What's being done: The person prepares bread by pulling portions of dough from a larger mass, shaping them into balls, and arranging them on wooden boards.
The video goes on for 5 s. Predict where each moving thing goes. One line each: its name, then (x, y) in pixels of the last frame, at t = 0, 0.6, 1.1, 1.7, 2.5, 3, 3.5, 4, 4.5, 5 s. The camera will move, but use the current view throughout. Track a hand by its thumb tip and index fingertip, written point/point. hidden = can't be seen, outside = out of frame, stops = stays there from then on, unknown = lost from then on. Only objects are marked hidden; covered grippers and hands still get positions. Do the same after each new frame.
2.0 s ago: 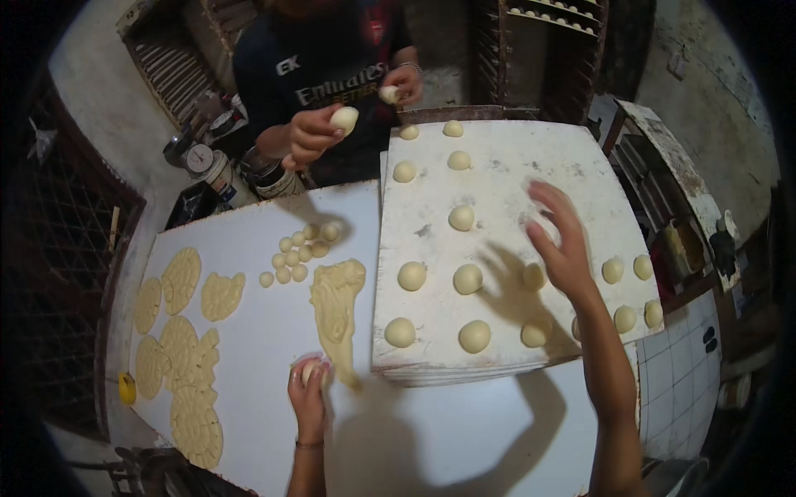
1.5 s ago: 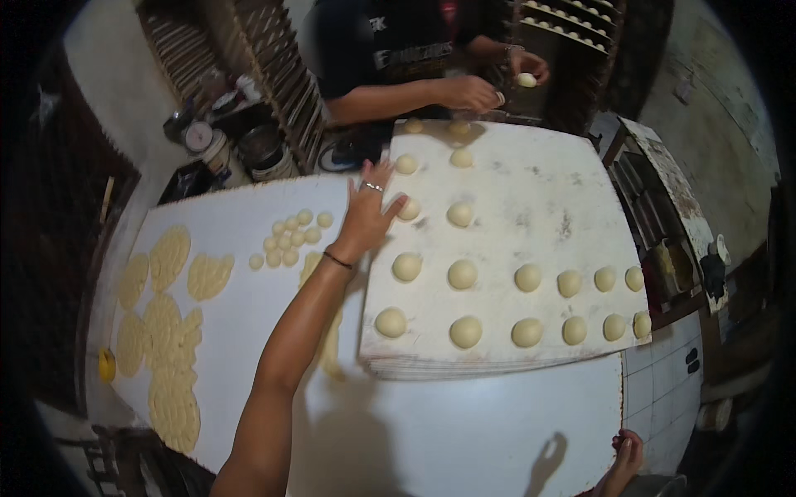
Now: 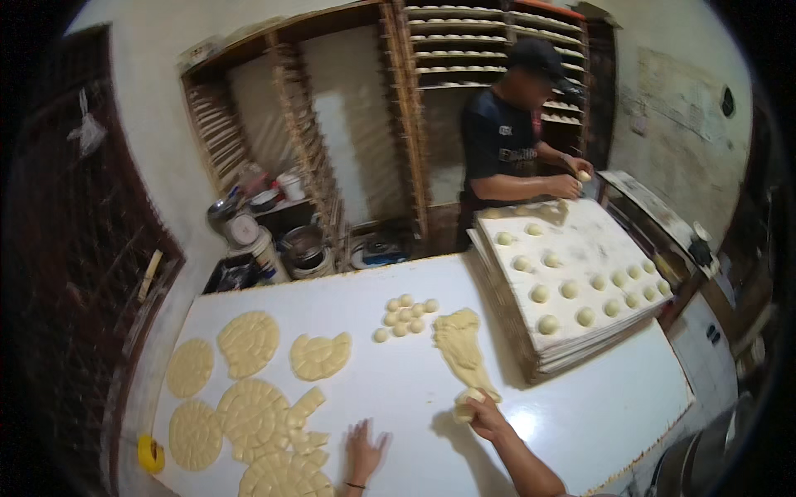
dough ball: (466, 404) (642, 426) hidden hidden hidden hidden hidden (651, 324) (596, 244) (596, 244)
dough ball: hidden (513, 468) (486, 470) hidden hidden hidden (459, 445) (468, 474) (553, 299) (577, 248)
left hand: (388, 440)/(371, 424) (528, 472)/(523, 460) (499, 464)/(494, 463) (504, 456)/(500, 455) (474, 452)/(472, 454) (491, 459)/(489, 460) (471, 445)/(467, 448) (468, 463)/(460, 460) (564, 299)/(554, 287) (585, 266)/(575, 245)
right hand: (459, 403)/(462, 393) (636, 424)/(633, 415) (618, 438)/(619, 435) (607, 424)/(608, 423) (624, 419)/(624, 420) (611, 439)/(612, 438) (618, 434)/(620, 433) (655, 326)/(645, 322) (620, 242)/(612, 225) (689, 369)/(684, 370)

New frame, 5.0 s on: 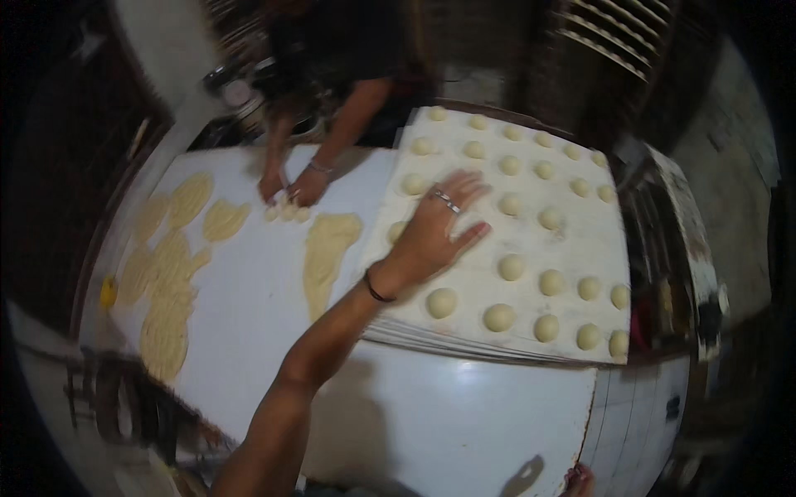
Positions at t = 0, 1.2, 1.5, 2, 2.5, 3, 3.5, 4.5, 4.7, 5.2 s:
dough ball: hidden (350, 414) (472, 473) hidden hidden hidden hidden (431, 481) (450, 415) (445, 305)
dough ball: hidden (217, 315) (309, 387) hidden hidden hidden hidden (258, 359) (276, 386) (261, 372)
left hand: (484, 230)/(486, 189) (223, 324)/(225, 319) (317, 397)/(313, 387) (321, 403)/(317, 402) (313, 362)/(312, 360) (325, 392)/(323, 392) (297, 369)/(296, 370) (273, 364)/(272, 364) (285, 384)/(284, 384) (265, 366)/(262, 360)
right hand: (577, 471)/(575, 464) (352, 418)/(355, 410) (461, 470)/(468, 471) (439, 464)/(441, 464) (475, 451)/(477, 452) (451, 455)/(451, 455) (461, 465)/(462, 464) (434, 474)/(440, 468) (456, 417)/(454, 402) (467, 335)/(495, 310)

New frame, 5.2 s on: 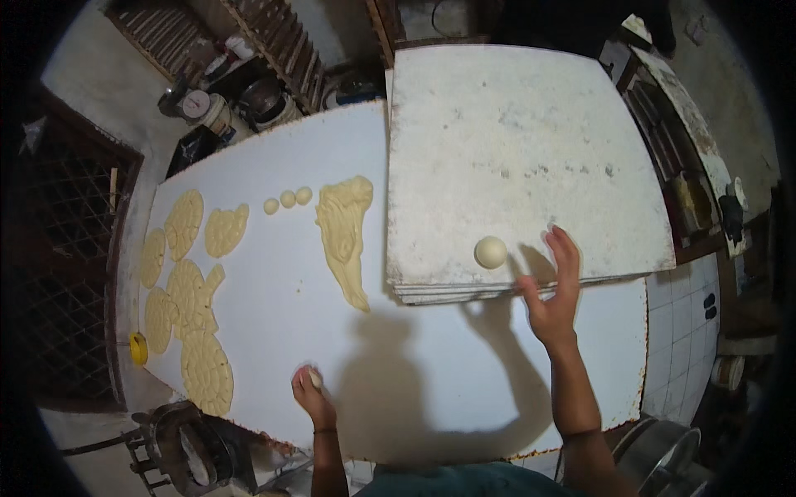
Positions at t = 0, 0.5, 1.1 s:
dough ball: (313, 378) (420, 251) (420, 251)
left hand: (316, 371)/(311, 365) (417, 282)/(407, 241) (292, 409)/(291, 395)
right hand: (520, 276)/(542, 241) (533, 379)/(534, 371) (261, 316)/(260, 307)

